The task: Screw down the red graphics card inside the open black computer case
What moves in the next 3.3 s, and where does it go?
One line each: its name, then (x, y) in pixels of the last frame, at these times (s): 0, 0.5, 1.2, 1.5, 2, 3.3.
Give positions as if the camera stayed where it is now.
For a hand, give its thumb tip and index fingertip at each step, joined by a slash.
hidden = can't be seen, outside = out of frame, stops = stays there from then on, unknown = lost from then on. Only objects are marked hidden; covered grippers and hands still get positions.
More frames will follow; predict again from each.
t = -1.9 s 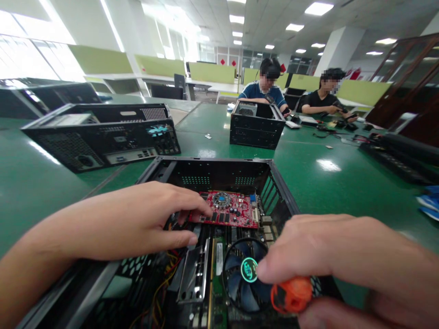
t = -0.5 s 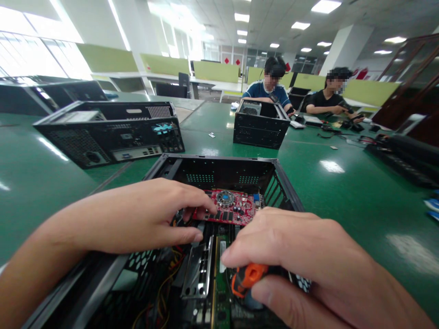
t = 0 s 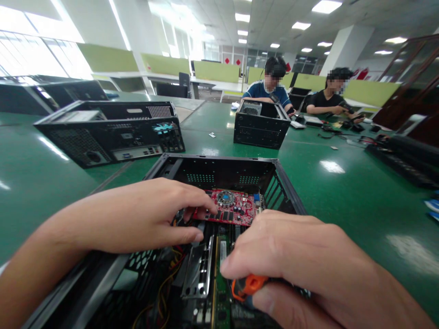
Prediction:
orange and black screwdriver: (247, 288) (250, 305) (254, 215) (252, 215) (250, 219) (304, 211)
right hand: (240, 294)/(216, 284) outside/(222, 318) (265, 206)/(234, 200) (261, 208)/(231, 203) (256, 213)/(228, 214) (316, 208)/(287, 204)

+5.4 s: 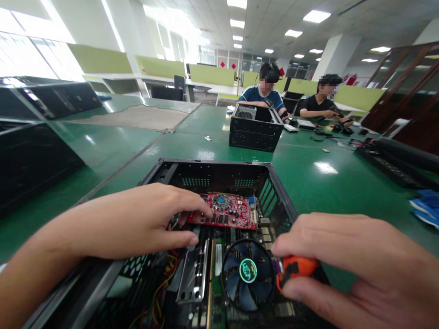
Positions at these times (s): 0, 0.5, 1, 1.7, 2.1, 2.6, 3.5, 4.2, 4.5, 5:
orange and black screwdriver: hidden (266, 271) (254, 283) (240, 297) (235, 294) (244, 219) (242, 230) (301, 209) (288, 208) (285, 213)

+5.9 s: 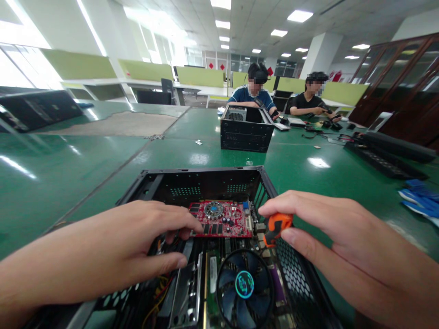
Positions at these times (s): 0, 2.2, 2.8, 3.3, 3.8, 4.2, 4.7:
orange and black screwdriver: (276, 228) hidden outside (231, 272) (231, 240) (232, 251) (279, 218)
left hand: (185, 258)/(198, 238) (187, 259)/(201, 244) (176, 251)/(198, 245) (181, 257)/(197, 247) (179, 261)/(194, 249) (178, 264)/(197, 249) (182, 258)/(196, 245)

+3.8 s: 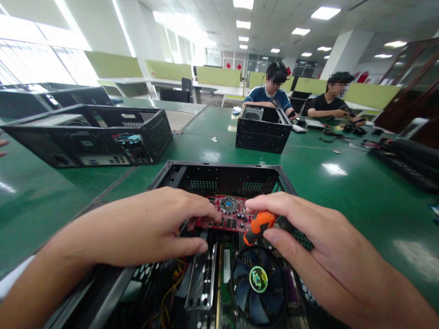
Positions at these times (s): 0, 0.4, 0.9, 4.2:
orange and black screwdriver: (258, 227) (260, 237) (305, 212) hidden
right hand: (274, 221)/(242, 218) (249, 234)/(243, 237) (314, 215)/(295, 209) unknown

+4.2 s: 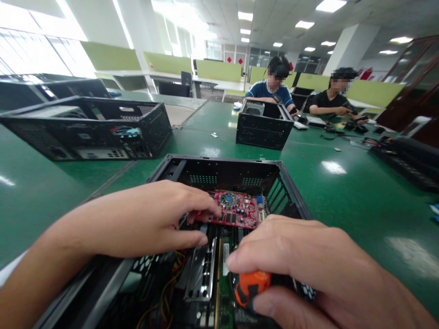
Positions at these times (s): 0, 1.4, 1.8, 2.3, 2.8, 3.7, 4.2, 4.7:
orange and black screwdriver: hidden (257, 221) (258, 219) (253, 225) (271, 221) (301, 214) (297, 219) (323, 282)
left hand: (200, 235)/(211, 229) (200, 237)/(213, 229) (201, 237)/(213, 229) (202, 236)/(216, 228) (205, 230)/(216, 224) (204, 229)/(218, 220) stops

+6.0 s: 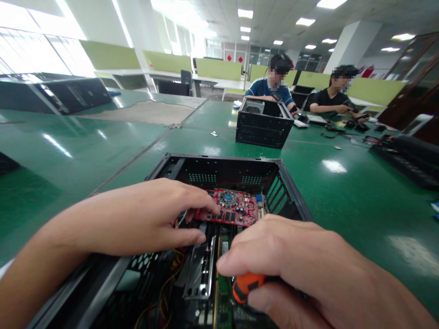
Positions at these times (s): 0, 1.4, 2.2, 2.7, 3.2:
orange and black screwdriver: (246, 286) (251, 225) (254, 227) (321, 207) (304, 220)
right hand: (233, 293)/(212, 287) (269, 214)/(235, 211) (254, 220)/(229, 217) (328, 208)/(303, 187) (308, 214)/(278, 212)

